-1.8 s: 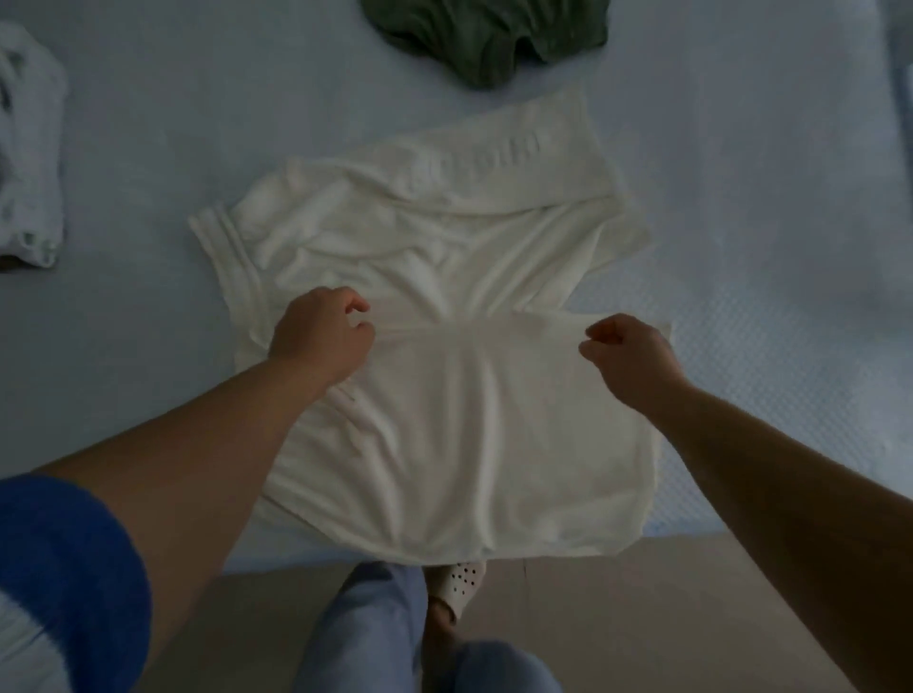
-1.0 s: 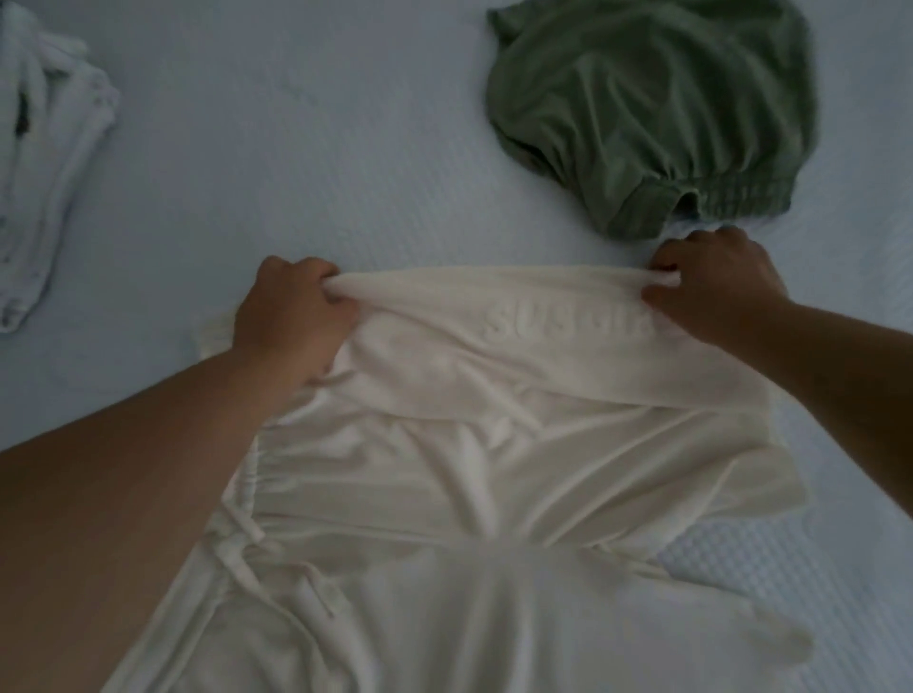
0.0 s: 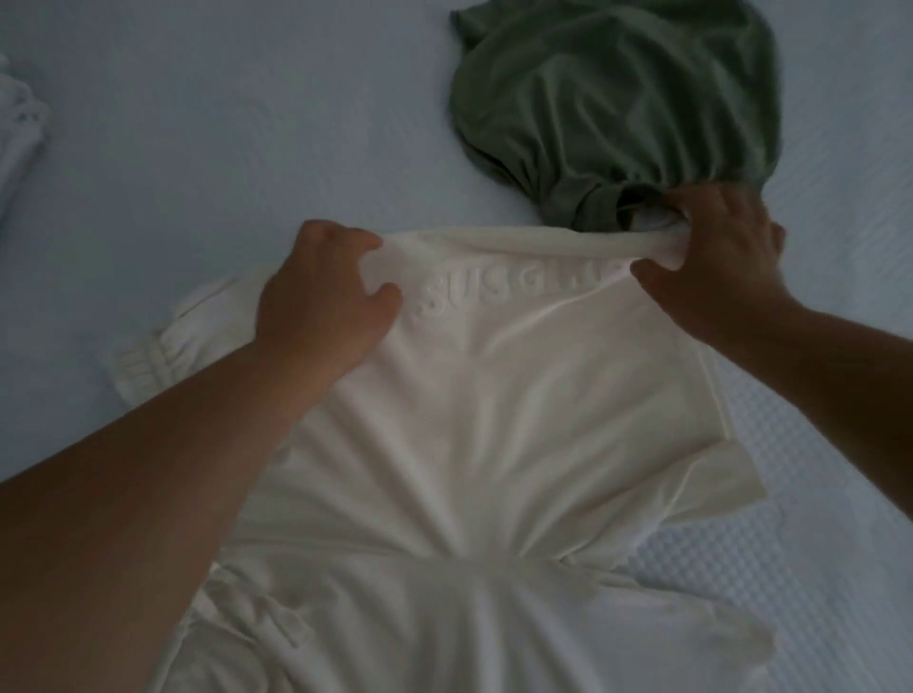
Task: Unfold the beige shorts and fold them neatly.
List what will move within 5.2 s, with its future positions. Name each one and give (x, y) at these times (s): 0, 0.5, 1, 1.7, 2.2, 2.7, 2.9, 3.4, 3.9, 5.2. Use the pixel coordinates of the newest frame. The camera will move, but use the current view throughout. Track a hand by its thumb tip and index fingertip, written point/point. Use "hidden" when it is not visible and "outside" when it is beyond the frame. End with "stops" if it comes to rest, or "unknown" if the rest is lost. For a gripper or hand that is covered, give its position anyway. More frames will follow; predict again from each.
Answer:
beige shorts: (449, 522) (422, 493) (428, 506) (459, 539) (450, 532) (443, 531) (454, 535) (454, 535) (462, 577) (439, 622)
left hand: (387, 281)/(369, 233) (613, 578)/(583, 528) (629, 606)/(622, 594) (413, 287)/(409, 247) (363, 256)/(343, 259) (354, 254)/(343, 231) (361, 299)/(350, 254) outside outside outside
right hand: (631, 259)/(658, 194) (717, 458)/(728, 464) (759, 550)/(766, 542) (637, 272)/(661, 286) (643, 183)/(657, 176) (648, 210)/(673, 192) (660, 242)/(715, 184) outside outside outside

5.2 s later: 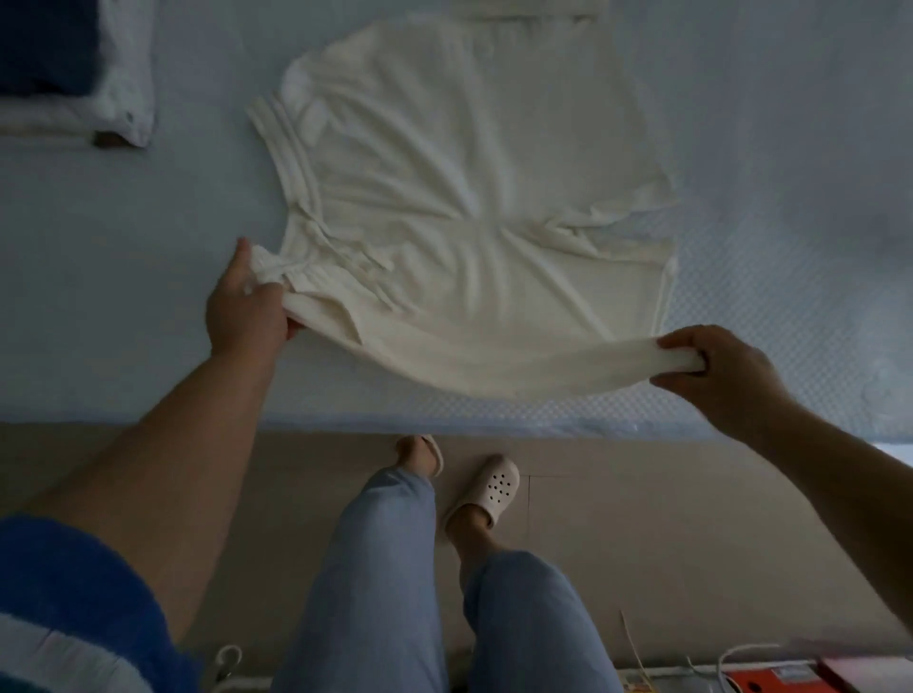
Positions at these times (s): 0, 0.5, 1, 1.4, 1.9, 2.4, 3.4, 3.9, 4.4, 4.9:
beige shorts: (464, 229) (471, 181) (472, 181) (467, 186) (466, 183) (465, 174) (456, 145) (444, 113) (449, 115) (461, 130)
left hand: (276, 287)/(255, 237) (309, 153)/(300, 158) (294, 86)/(288, 99) (320, 73)/(310, 83) (304, 69)/(297, 93) (296, 64)/(284, 57) (496, 204)/(495, 191) (578, 162)/(531, 153) (546, 152)/(537, 150) (546, 233)/(545, 228)
right hand: (649, 372)/(656, 344) (656, 73)/(653, 78) (598, 7)/(601, 4) (602, 5)/(594, 9) (577, 40)/(574, 31) outside (652, 98)/(674, 102) (646, 134)/(646, 148) (644, 148)/(646, 158) (654, 185)/(656, 183)

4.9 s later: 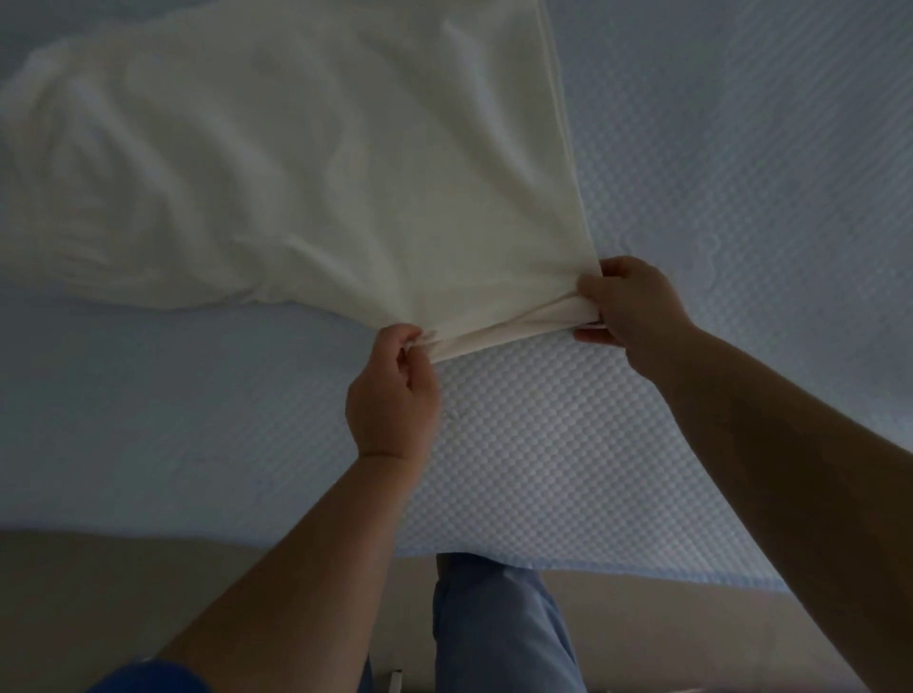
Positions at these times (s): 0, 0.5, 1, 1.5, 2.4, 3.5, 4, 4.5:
beige shorts: (321, 164) (304, 197) (296, 200) (293, 202) (313, 245) (352, 239) (356, 248) (368, 250)
left hand: (410, 343)/(415, 331) (401, 331)/(397, 297) (381, 376)/(382, 356) (381, 369)/(392, 350) (391, 427)/(399, 409) (383, 302)/(362, 231) (374, 169)/(351, 95) (338, 58)/(331, 56)
right hand: (577, 272)/(581, 267) (585, 273)/(595, 273) (578, 345)/(573, 326) (527, 321)/(537, 341) (570, 381)/(556, 399) (509, 344)/(542, 287) (482, 167)/(510, 101) (541, 77)/(552, 76)

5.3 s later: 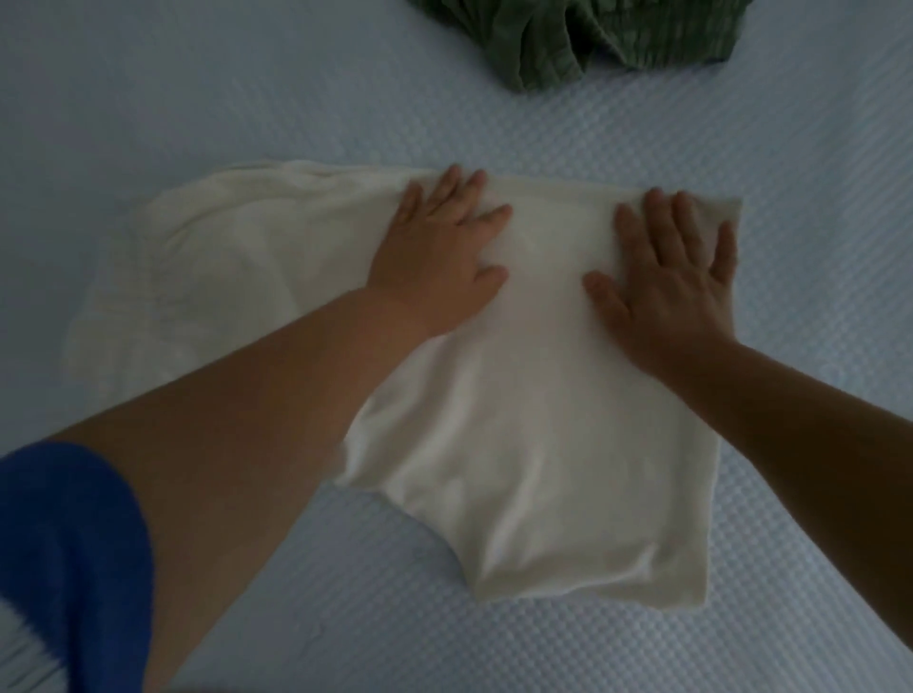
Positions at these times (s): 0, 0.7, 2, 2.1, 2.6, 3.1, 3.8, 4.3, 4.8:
beige shorts: (449, 357) (389, 369) (292, 369) (334, 353) (379, 349) (410, 387) (455, 423) (425, 340) (408, 315)
left hand: (499, 261)/(502, 195) (141, 294)/(118, 293) (126, 320)/(126, 269) (190, 329)/(179, 264) (298, 456)/(321, 386) (390, 557)/(413, 504) (497, 604)/(488, 572) (511, 389)/(498, 384) (481, 342)/(461, 350)
right hand: (585, 271)/(622, 203) (152, 202)/(169, 179) (128, 262)/(132, 197) (189, 297)/(204, 223) (417, 494)/(454, 412) (578, 614)/(609, 534) (638, 600)/(631, 556) (708, 427)/(701, 407) (684, 364)/(682, 358)

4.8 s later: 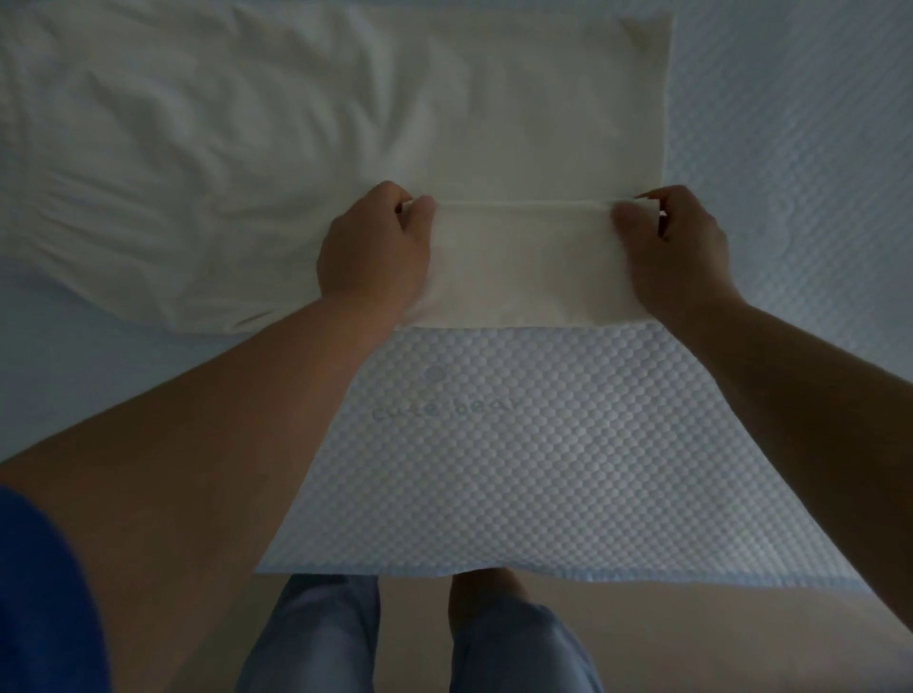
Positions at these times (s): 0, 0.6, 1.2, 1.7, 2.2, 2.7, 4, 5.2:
beige shorts: (342, 164) (345, 162) (330, 152) (346, 156) (317, 146) (218, 133) (215, 152) (335, 159)
left hand: (420, 184)/(404, 204) (480, 300)/(480, 238) (462, 192)/(443, 198) (503, 250)/(507, 190) (486, 158)/(485, 135) (279, 102)/(298, 161) (214, 211)/(221, 204) (398, 254)/(366, 198)
right hand: (629, 194)/(630, 197) (548, 286)/(555, 217) (602, 219)/(613, 209) (623, 177)/(677, 164) (514, 119)/(535, 34) (258, 205)/(256, 162) (274, 304)/(280, 213) (449, 206)/(478, 210)

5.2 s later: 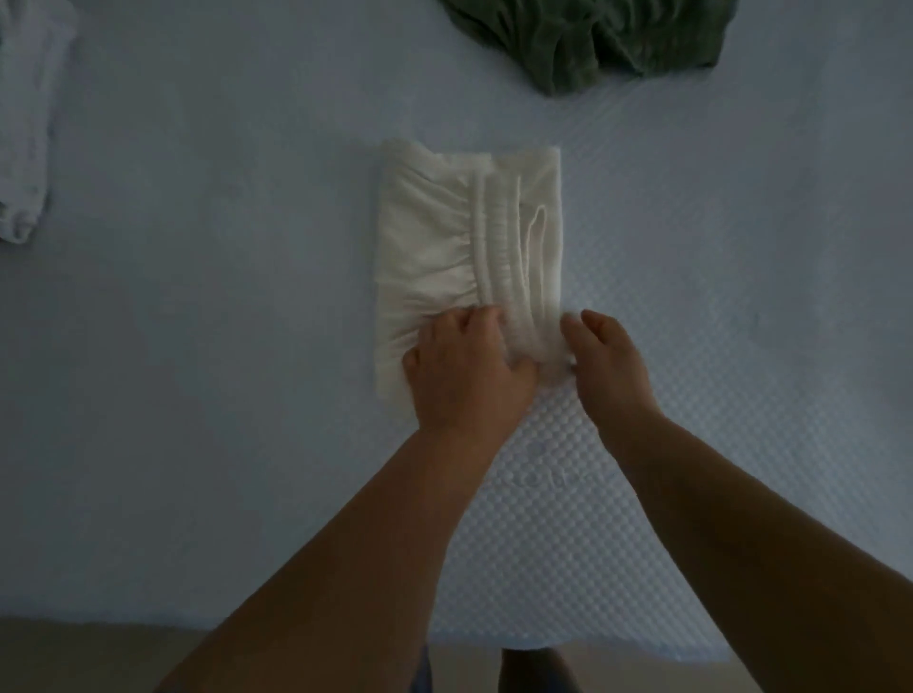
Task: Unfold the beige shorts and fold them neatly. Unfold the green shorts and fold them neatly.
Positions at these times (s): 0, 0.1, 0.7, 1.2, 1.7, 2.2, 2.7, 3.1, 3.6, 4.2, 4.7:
beige shorts: (468, 272) (468, 269) (273, 213) (212, 301) outside hidden outside outside outside outside hidden
green shorts: (592, 34) (592, 34) (592, 34) (592, 34) (592, 34) (592, 34) (592, 34) (592, 34) (592, 34) (592, 34) outside
left hand: (522, 348)/(494, 303) (514, 335)/(488, 292) (199, 238)/(262, 248) (186, 352)/(189, 350) outside unknown
right hand: (562, 310)/(573, 309) (543, 299)/(556, 306) (197, 336)/(218, 232) (260, 326)/(297, 340) (8, 468)/(89, 364) unknown

